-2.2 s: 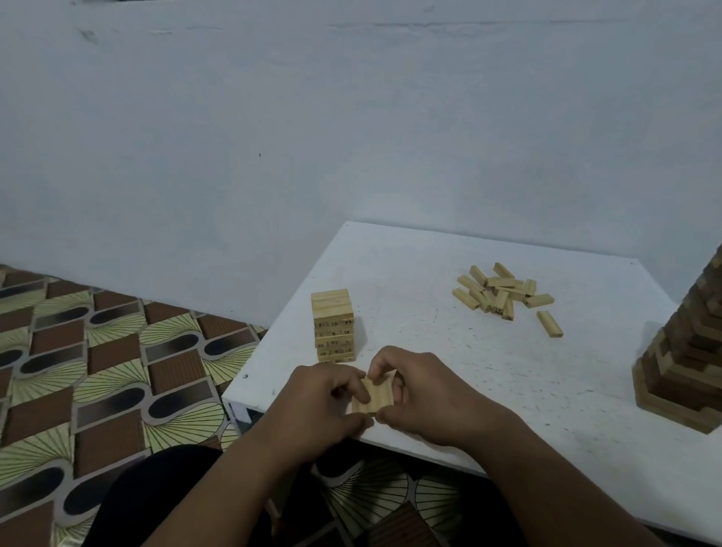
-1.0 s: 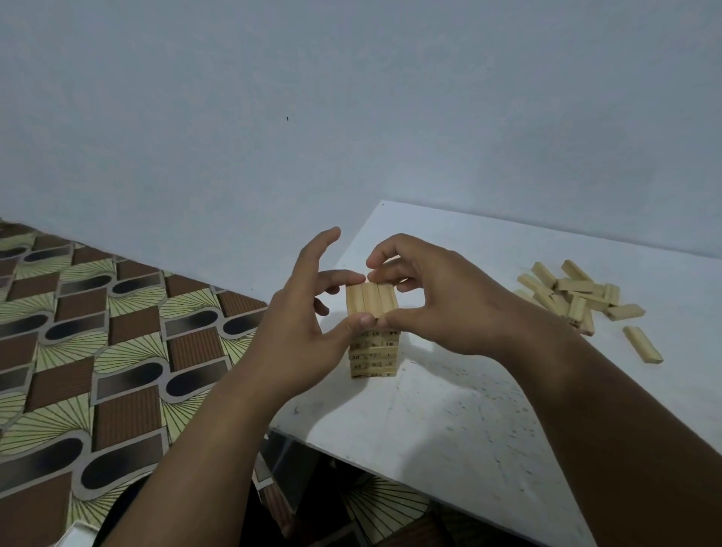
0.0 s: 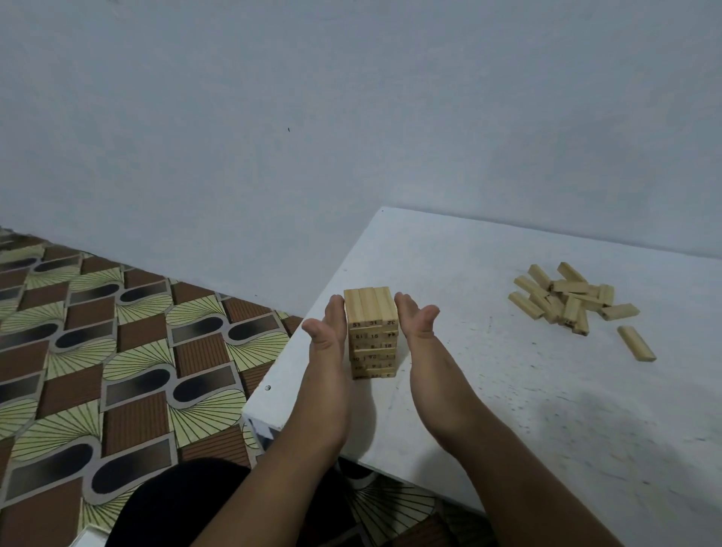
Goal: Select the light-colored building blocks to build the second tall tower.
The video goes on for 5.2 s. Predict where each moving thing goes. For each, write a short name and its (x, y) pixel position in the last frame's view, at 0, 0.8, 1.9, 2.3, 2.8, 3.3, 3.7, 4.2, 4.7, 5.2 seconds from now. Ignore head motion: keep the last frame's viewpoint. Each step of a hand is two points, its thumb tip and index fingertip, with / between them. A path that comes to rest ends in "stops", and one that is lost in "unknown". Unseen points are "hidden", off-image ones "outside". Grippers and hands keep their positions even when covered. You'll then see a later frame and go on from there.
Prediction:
set of three light wooden blocks: hidden hidden hidden hidden (577, 317) (553, 349) (461, 401) (426, 431) (422, 423) (419, 423)
left hand: (322, 310)/(334, 286) (319, 313)/(351, 291) (523, 315)/(537, 303) (593, 341)/(598, 308) (572, 331)/(567, 327) (531, 355)/(534, 358) (461, 425)/(451, 419) (401, 418)/(413, 405) (407, 425)/(421, 398) (404, 426)/(416, 402)
right hand: (434, 299)/(398, 280) (425, 314)/(392, 290) (546, 327)/(539, 318) (620, 348)/(624, 318) (586, 338)/(575, 322) (559, 367)/(564, 368) (467, 423)/(463, 411) (437, 471)/(427, 418) (440, 445)/(434, 424) (444, 439)/(436, 439)

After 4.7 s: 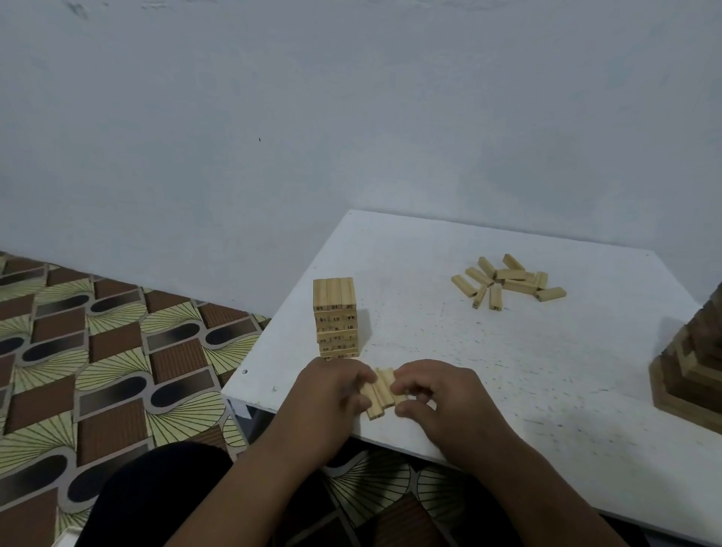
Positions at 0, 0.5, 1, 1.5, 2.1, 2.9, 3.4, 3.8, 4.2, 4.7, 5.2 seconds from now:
set of three light wooden blocks: (380, 391) (378, 392) (378, 391) (383, 389) (382, 385) (332, 280) (332, 284) stops
left hand: (368, 393)/(379, 371) (366, 395)/(376, 375) (364, 396)/(373, 377) (371, 405)/(374, 392) (367, 403)/(367, 377) (314, 298)/(290, 273) (315, 294)/(287, 268) (318, 295)/(285, 259) (319, 301)/(288, 260) (306, 298)/(296, 258) (468, 290)/(483, 249)
right hand: (396, 408)/(390, 391) (399, 403)/(392, 403) (388, 407)/(385, 397) (374, 417)/(383, 376) (391, 411)/(401, 363) (348, 294)/(367, 258) (349, 299)/(368, 259) (348, 301)/(368, 259) (348, 302)/(368, 259) (370, 292)/(373, 271) (479, 303)/(484, 288)

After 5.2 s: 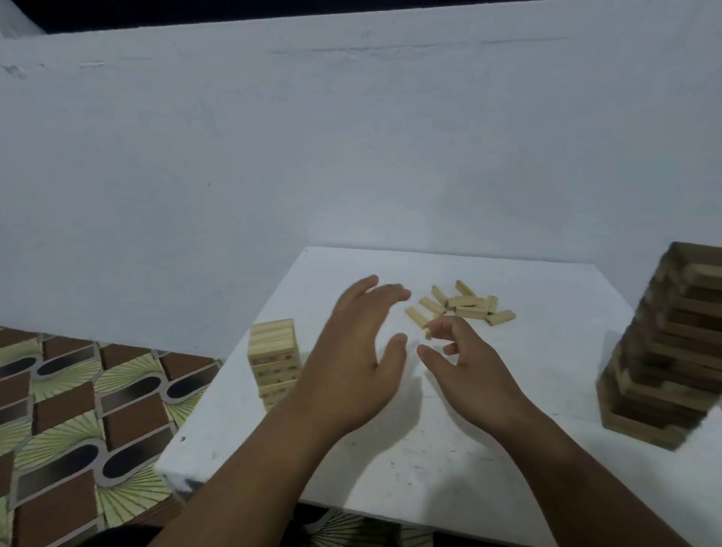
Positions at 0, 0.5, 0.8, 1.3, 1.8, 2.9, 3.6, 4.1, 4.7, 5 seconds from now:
set of three light wooden blocks: (422, 320) (431, 324) (427, 339) (372, 408) (329, 436) (325, 440) (326, 434) (281, 354) (268, 328) (269, 332)
left hand: (400, 331)/(410, 288) (417, 340)/(424, 312) (406, 347)/(397, 346) (365, 441)/(349, 433) (331, 460)/(319, 440) (321, 465)/(315, 437) (324, 463)/(315, 443) (278, 385)/(241, 338) (265, 346)/(239, 288) (266, 348)/(243, 285)
right hand: (420, 340)/(426, 322) (439, 331)/(435, 310) (423, 342)/(422, 323) (367, 409)/(362, 378) (338, 453)/(327, 433) (349, 457)/(330, 435) (329, 459)/(320, 417) (284, 382)/(275, 320) (269, 343)/(262, 290) (268, 351)/(257, 292)

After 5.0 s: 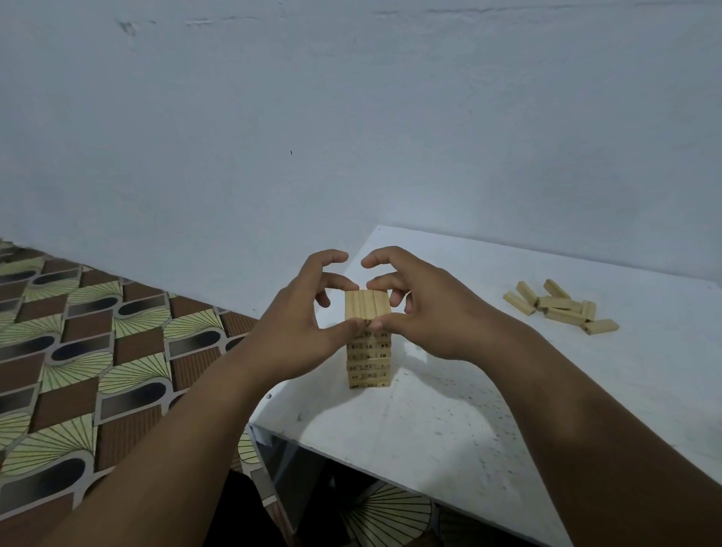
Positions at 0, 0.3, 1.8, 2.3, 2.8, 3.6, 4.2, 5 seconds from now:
set of three light wooden blocks: hidden hidden hidden hidden hidden (515, 357) (450, 411) (441, 408)
left hand: (366, 321)/(348, 254) (346, 302)/(346, 271) (314, 296)/(382, 306) (341, 259)/(346, 252) (559, 270)/(563, 266) (504, 348)/(513, 321) (442, 441)/(452, 429) (424, 444)/(429, 424)
right hand: (369, 325)/(364, 263) (405, 262)/(397, 241) (419, 293)/(369, 301) (460, 285)/(436, 288) (584, 308)/(576, 298) (521, 357)/(519, 355) (449, 423)/(453, 434) (454, 429)/(448, 403)

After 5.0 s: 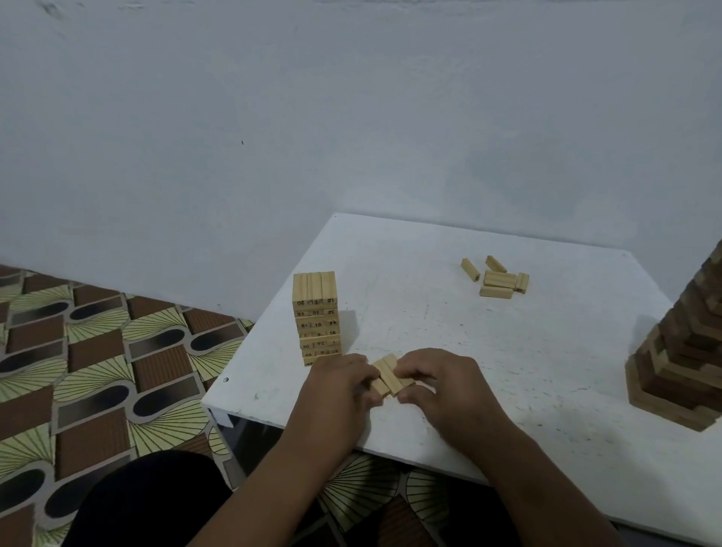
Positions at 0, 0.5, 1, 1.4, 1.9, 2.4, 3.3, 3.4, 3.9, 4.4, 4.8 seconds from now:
set of three light wooden blocks: (389, 376) (382, 383) (382, 389) (386, 359) (310, 269) (311, 278) stops
set of three light wooden blocks: hidden hidden hidden hidden hidden hidden hidden hidden (500, 290) (474, 300) (479, 304)
left hand: (373, 409)/(377, 390) (365, 397)/(376, 384) (377, 408)/(377, 390) (372, 377)/(368, 352) (294, 287)/(259, 256) (296, 292)/(262, 255) (344, 256)/(346, 240) (406, 255)/(411, 244) (493, 298)/(487, 271) (460, 302)/(467, 277) (471, 300)/(477, 303)
right hand: (400, 393)/(395, 370) (398, 396)/(392, 390) (377, 421)/(385, 388) (399, 387)/(413, 350) (320, 288)/(346, 250) (322, 295)/(343, 249) (403, 286)/(414, 260) (443, 291)/(454, 269) (523, 301)/(517, 273) (486, 298)/(486, 279) (487, 274)/(475, 274)

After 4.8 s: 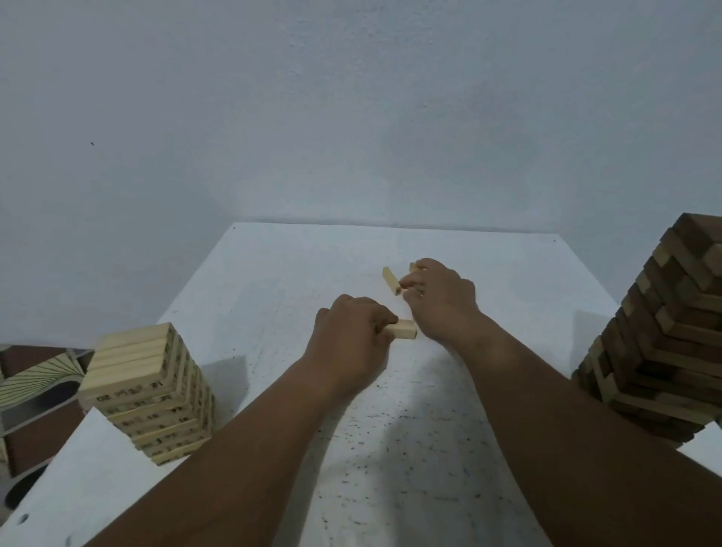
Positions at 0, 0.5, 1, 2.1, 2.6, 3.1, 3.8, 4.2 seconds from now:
set of three light wooden blocks: (400, 328) (334, 409) (259, 462) (258, 484) (260, 481) (257, 484) (138, 331) (150, 338)
light wooden block: hidden (448, 328) (417, 450) (386, 443) (386, 443) (386, 443) (386, 443) hidden
left hand: (390, 326)/(398, 326) (322, 423)/(314, 428) (251, 496)/(227, 512) (222, 536)/(226, 486) outside/(205, 525) outside/(212, 486) (95, 389)/(32, 294) (109, 377)/(61, 278)
right hand: (410, 285)/(398, 285) (381, 309)/(372, 294) (297, 445)/(289, 422) (258, 519)/(246, 495) (270, 511)/(240, 474) (243, 544)/(233, 487) (110, 380)/(72, 314) (109, 380)/(84, 305)

